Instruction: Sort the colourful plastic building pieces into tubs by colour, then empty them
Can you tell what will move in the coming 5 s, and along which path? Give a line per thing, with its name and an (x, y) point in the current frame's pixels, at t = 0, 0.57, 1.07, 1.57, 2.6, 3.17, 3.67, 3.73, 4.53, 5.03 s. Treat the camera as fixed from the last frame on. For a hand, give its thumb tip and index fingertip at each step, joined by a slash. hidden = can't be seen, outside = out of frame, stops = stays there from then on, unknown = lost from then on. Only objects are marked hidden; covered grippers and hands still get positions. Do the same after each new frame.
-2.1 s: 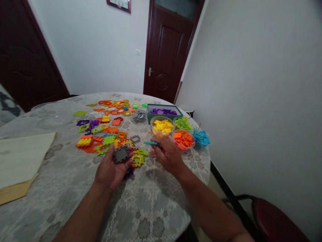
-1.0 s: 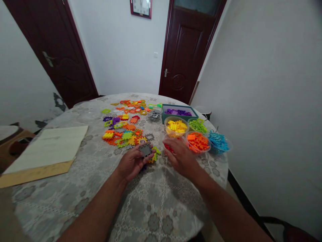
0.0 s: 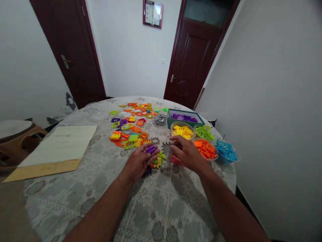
grey square piece: (167, 148) (165, 113) hidden hidden hidden hidden hidden hidden hidden hidden
small purple piece: (150, 149) (143, 146) (151, 147) (182, 113) hidden hidden hidden hidden hidden hidden
purple window piece: (147, 172) (147, 172) (147, 172) (147, 172) (145, 165) (141, 163) (137, 160) (137, 159) (139, 154) (139, 149)
lime green building piece: (162, 157) (162, 157) (162, 157) (162, 157) (152, 160) (153, 158) (153, 157) (154, 156) (153, 155) (153, 148)
yellow frame piece: (157, 162) (157, 162) (157, 162) (157, 162) hidden (150, 164) (149, 164) (150, 163) (151, 157) (151, 153)
red building piece: hidden hidden hidden hidden hidden (147, 156) (146, 156) (147, 155) (147, 151) (146, 145)
orange square piece: hidden hidden hidden hidden hidden hidden hidden hidden (150, 169) (146, 161)
left hand: (153, 154)/(152, 144) (146, 150)/(144, 144) (150, 148)/(148, 143) (137, 144)/(136, 144) (147, 173)/(148, 163) (147, 172)/(146, 154) (147, 166)/(144, 159) (146, 166)/(144, 158) (154, 156)/(148, 149) (152, 150)/(147, 145)
right hand: (172, 147)/(169, 142) (166, 112)/(165, 109) (153, 146)/(150, 144) (182, 116)/(182, 112) (152, 164)/(150, 153) (152, 163)/(148, 153) (150, 162)/(148, 152) (150, 162)/(148, 152) (154, 161)/(150, 146) (157, 153)/(155, 145)

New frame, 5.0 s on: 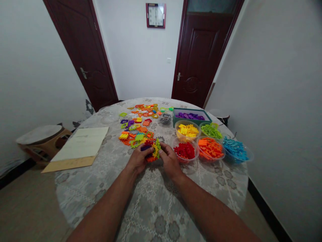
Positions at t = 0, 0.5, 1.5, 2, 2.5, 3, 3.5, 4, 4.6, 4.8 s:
lime green building piece: (157, 147) (155, 149) (205, 128) hidden hidden hidden hidden hidden hidden hidden
lime green building piece: hidden hidden (157, 152) (158, 151) (207, 127) (211, 128) (206, 126) (202, 127) hidden hidden
yellow frame piece: (155, 151) (151, 152) (154, 154) (154, 153) (156, 152) (156, 151) (155, 151) (156, 151) (157, 149) (167, 142)
right hand: (160, 151)/(158, 143) (159, 152)/(158, 147) (209, 131)/(206, 128) (162, 158)/(158, 147) (212, 126)/(210, 119) (219, 127)/(218, 123) (212, 125)/(210, 120) (203, 125)/(202, 122) (164, 152)/(160, 146) (174, 143)/(171, 138)

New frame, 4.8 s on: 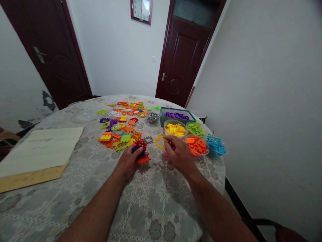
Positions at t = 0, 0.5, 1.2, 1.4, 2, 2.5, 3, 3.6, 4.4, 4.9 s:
purple window piece: (136, 149) (140, 149) (140, 150) (139, 150) (140, 150) (142, 151) (147, 151) (159, 146) hidden hidden
yellow frame piece: (160, 142) (170, 131) hidden hidden hidden hidden hidden hidden hidden hidden
red building piece: (141, 145) (145, 145) (172, 143) (171, 147) hidden hidden hidden hidden hidden hidden
orange square piece: (143, 160) (144, 160) (145, 159) (145, 157) (154, 151) (193, 141) hidden hidden hidden hidden
left hand: (144, 147)/(141, 146) (146, 150)/(143, 147) (144, 149)/(144, 146) (143, 148)/(142, 146) (143, 149)/(142, 147) (145, 152)/(142, 147) (149, 151)/(147, 148) (145, 148)/(145, 151) (111, 143)/(110, 142) (106, 137)/(100, 132)
right hand: (167, 143)/(163, 138) (172, 133)/(168, 129) (176, 141)/(172, 139) (174, 142)/(170, 140) (159, 151)/(156, 149) (178, 141)/(172, 140) (159, 150)/(156, 145) (166, 146)/(160, 142) (138, 146)/(142, 136) (138, 146)/(144, 140)

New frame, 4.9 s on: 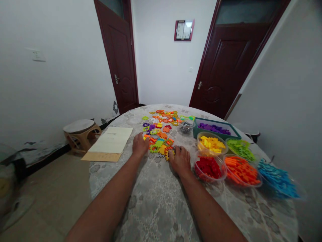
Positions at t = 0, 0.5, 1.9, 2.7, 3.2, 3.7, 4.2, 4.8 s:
yellow square piece: hidden (159, 153) (167, 167) (173, 175) (177, 185) stops
lime green frame piece: hidden hidden hidden (168, 169) (170, 176) (167, 175) (165, 177) (165, 177)
yellow window piece: (169, 155) (168, 157) hidden hidden hidden (171, 166) (166, 164) (156, 168)
lime green square piece: hidden hidden hidden hidden (167, 152) (168, 156) (162, 152) (153, 146)
yellow ridged block: (146, 137) hidden hidden hidden (161, 147) (161, 148) (155, 146) (145, 141)
blue square piece: hidden (163, 143) (170, 144) (170, 144) (169, 144) (170, 142) (169, 146) (169, 145)
left hand: (146, 138)/(143, 133) (155, 139)/(155, 140) (164, 147)/(166, 145) (163, 145)/(170, 145) (166, 145)/(168, 143) (169, 148)/(166, 144) (163, 146)/(160, 142) (153, 142)/(150, 138)
right hand: (171, 152)/(176, 146) (163, 158)/(170, 146) (170, 153)/(171, 146) (168, 148)/(173, 139) (172, 147)/(175, 139) (185, 144)/(181, 139) (185, 143)/(180, 141) (175, 146)/(177, 138)

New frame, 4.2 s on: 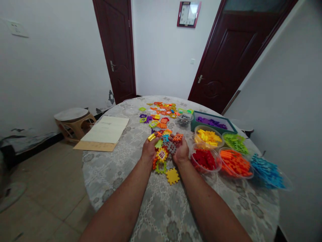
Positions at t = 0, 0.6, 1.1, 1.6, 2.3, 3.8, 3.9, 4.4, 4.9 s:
yellow window piece: (162, 155) (151, 159) (151, 159) (151, 159) (151, 159) hidden hidden hidden hidden
lime green square piece: (159, 144) (149, 138) (145, 136) (148, 138) (153, 139) (161, 146) (161, 146) (158, 145) (163, 148)
yellow ridged block: (151, 137) (141, 132) (137, 131) (141, 132) (146, 132) (155, 138) (154, 138) (151, 137) (157, 138)
orange lattice piece: (177, 138) (175, 139) (174, 140) (198, 146) (238, 157) hidden hidden hidden hidden
red-orange window piece: hidden (155, 144) (152, 141) (155, 144) (159, 145) (168, 151) (168, 151) (183, 146) (193, 152)
left hand: (160, 138)/(157, 134) (150, 133)/(147, 129) (146, 131)/(142, 127) (149, 134)/(147, 129) (154, 134)/(151, 129) (163, 140)/(161, 135) (164, 140)/(161, 136) (160, 139)/(158, 134) (166, 141)/(165, 136)
right hand: (183, 136)/(177, 134) (172, 138)/(175, 130) (180, 137)/(174, 134) (168, 136)/(170, 130) (237, 157)/(240, 151) (176, 155)/(173, 153) (176, 155)/(173, 153) (191, 152)/(187, 150) (196, 149)/(191, 143)

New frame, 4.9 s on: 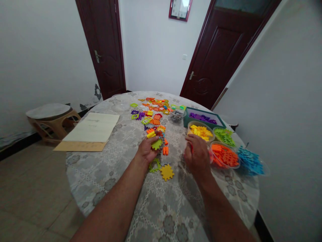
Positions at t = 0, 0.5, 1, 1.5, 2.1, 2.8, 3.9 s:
red-orange window piece: (187, 147) (197, 153) hidden hidden hidden hidden hidden
grey frame piece: (162, 141) (170, 147) (173, 141) hidden hidden hidden hidden
clear tub of grey pieces: (176, 117) (176, 117) (176, 117) (176, 117) (175, 118) (177, 121) (176, 129)
right hand: (190, 144)/(185, 139) (173, 154)/(167, 145) (179, 146)/(175, 142) unknown

